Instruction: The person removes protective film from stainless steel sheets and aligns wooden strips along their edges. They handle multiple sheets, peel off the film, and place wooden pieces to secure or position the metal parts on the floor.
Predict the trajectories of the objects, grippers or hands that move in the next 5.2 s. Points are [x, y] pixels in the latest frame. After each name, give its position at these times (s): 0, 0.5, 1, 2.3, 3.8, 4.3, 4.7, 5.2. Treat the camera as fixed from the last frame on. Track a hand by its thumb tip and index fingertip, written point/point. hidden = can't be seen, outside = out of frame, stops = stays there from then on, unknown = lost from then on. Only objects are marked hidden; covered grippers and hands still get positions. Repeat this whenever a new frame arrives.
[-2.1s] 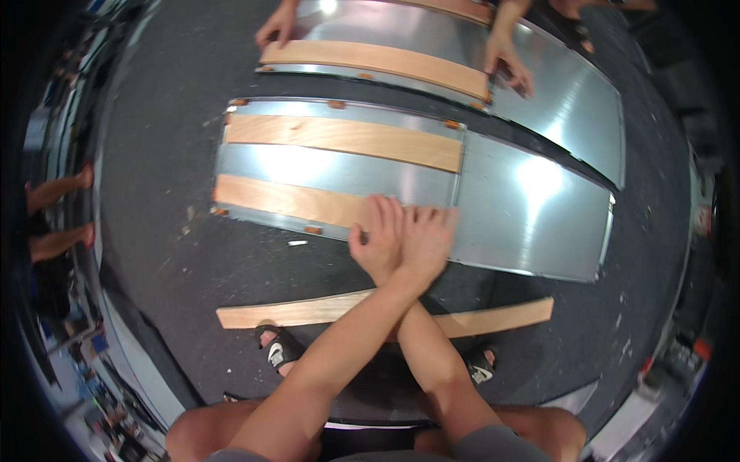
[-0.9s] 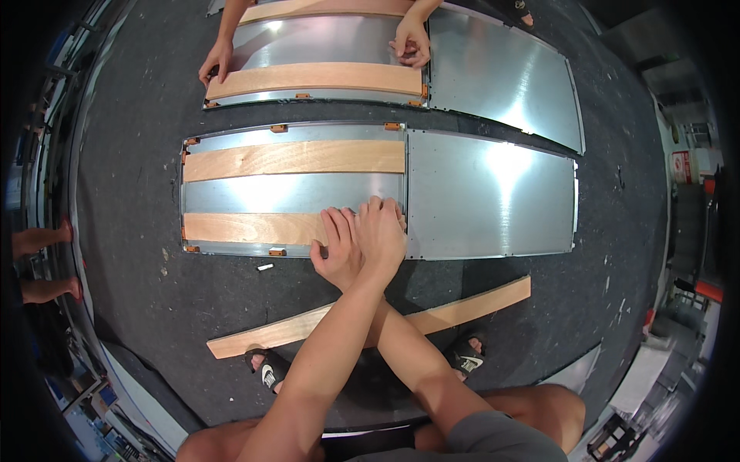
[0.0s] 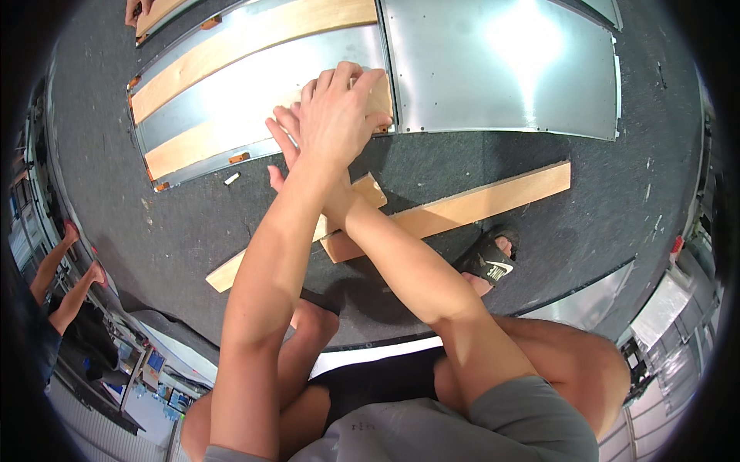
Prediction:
light wooden strip: [260, 119] [259, 123] [259, 122] [218, 56] [235, 123] [225, 123] [213, 125] [238, 112]
left hand: [378, 118]/[376, 75] [378, 118]/[387, 86] [373, 119]/[376, 108] [387, 304]/[363, 318] [263, 228]/[278, 200] [283, 175]/[270, 147] [261, 132]/[243, 107] [267, 126]/[240, 110]
right hand: [272, 169]/[271, 119] [271, 168]/[276, 110] [268, 167]/[274, 107] [339, 43]/[362, 42] [325, 124]/[367, 78] [332, 121]/[368, 74] [360, 100]/[408, 64] [374, 88]/[418, 55]

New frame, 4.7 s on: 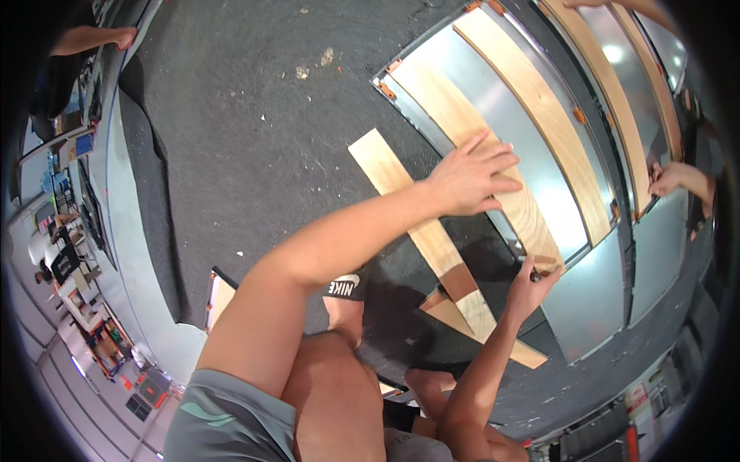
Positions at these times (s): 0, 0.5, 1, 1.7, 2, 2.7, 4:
light wooden strip: [486, 150] [485, 151] [479, 156] [551, 248] [551, 248] [548, 251] [534, 228]
left hand: [499, 207]/[517, 188] [508, 214]/[516, 190] [498, 213]/[514, 191] [473, 189]/[510, 184] [530, 250]/[551, 257] [527, 268]/[544, 270] [530, 261]/[553, 254]
right hand: [533, 256]/[559, 265] [544, 261]/[566, 269] [534, 262]/[559, 265] [488, 245]/[517, 239] [483, 257]/[494, 257] [485, 256]/[483, 264] [536, 277]/[534, 276]

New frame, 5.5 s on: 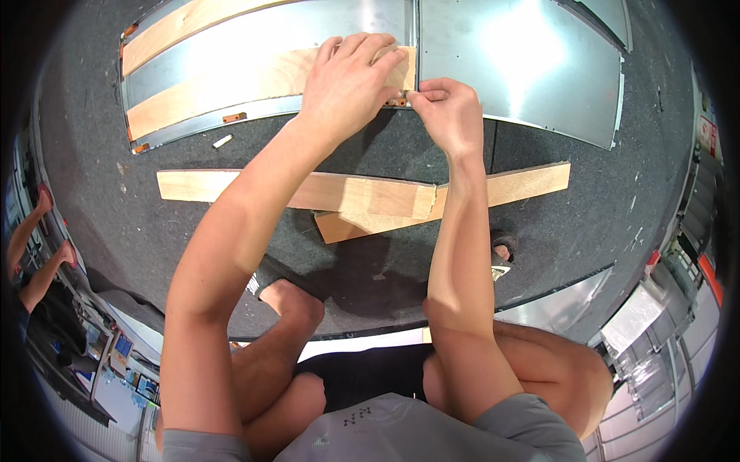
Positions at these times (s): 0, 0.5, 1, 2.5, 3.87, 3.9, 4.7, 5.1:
light wooden strip: [268, 76] [270, 77] [253, 83] [240, 85] [240, 95] [239, 94] [224, 99] [196, 102]
left hand: [391, 87]/[401, 52] [394, 90]/[400, 53] [274, 138]/[288, 92] [198, 119]/[194, 82] [206, 128]/[192, 94] [206, 127]/[190, 94] [181, 130]/[165, 106] [140, 150]/[117, 113]
right hand: [412, 96]/[423, 91] [413, 97]/[424, 92] [386, 86]/[397, 55] [347, 93]/[341, 51] [357, 111]/[362, 67] [357, 110]/[361, 66] [355, 101]/[358, 68] [352, 95]/[341, 39]

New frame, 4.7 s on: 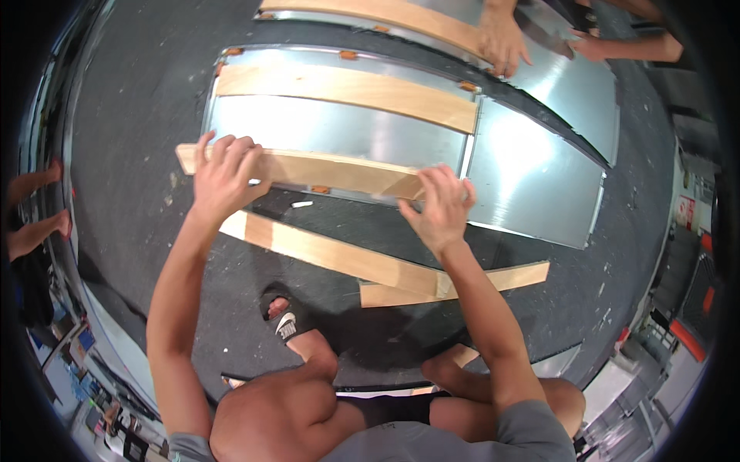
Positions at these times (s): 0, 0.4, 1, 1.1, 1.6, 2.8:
light wooden strip: [321, 171] [329, 174] [447, 4] [466, 16] [489, 77] [625, 51]
left hand: [256, 175]/[257, 149] [239, 183]/[234, 139] [281, 19]/outside [317, 19]/outside [373, 90]/[383, 42] [312, 242]/[325, 209]
right hand: [407, 200]/[420, 177] [423, 203]/[436, 168] [615, 136]/[640, 76] [604, 130]/[626, 76] [564, 147]/[594, 115] [478, 210]/[476, 184]

